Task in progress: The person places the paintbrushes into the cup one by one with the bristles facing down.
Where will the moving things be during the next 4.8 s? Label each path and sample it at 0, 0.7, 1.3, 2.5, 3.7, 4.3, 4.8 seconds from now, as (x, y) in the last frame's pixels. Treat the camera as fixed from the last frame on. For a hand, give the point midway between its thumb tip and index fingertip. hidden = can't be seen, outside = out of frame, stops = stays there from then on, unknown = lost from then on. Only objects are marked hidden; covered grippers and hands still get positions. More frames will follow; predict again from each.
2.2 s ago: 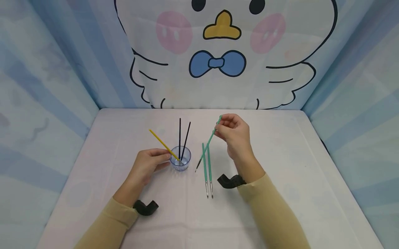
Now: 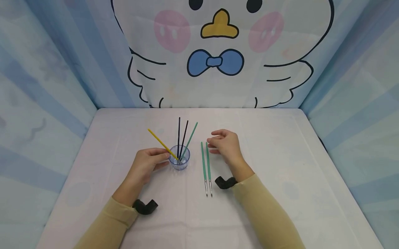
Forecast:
teal paintbrush: (209, 169) (209, 169) (209, 170) (213, 167) (196, 141) (191, 143) (189, 141)
right hand: (211, 136) (208, 146) (208, 147) (213, 142) (209, 124) (202, 128) (204, 131)

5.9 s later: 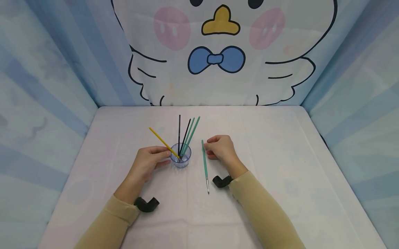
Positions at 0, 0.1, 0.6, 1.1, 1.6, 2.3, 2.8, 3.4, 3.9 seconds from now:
teal paintbrush: (206, 167) (206, 167) (206, 167) (206, 167) (206, 167) (209, 167) (210, 165) (216, 151) (217, 136)
right hand: (206, 144) (206, 144) (205, 146) (204, 146) (206, 146) (206, 147) (209, 142) (225, 128) (232, 120)

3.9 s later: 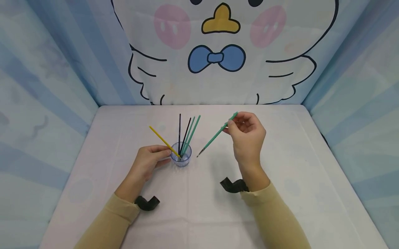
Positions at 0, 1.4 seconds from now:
teal paintbrush: (217, 135) (193, 144)
right hand: (232, 119) (205, 132)

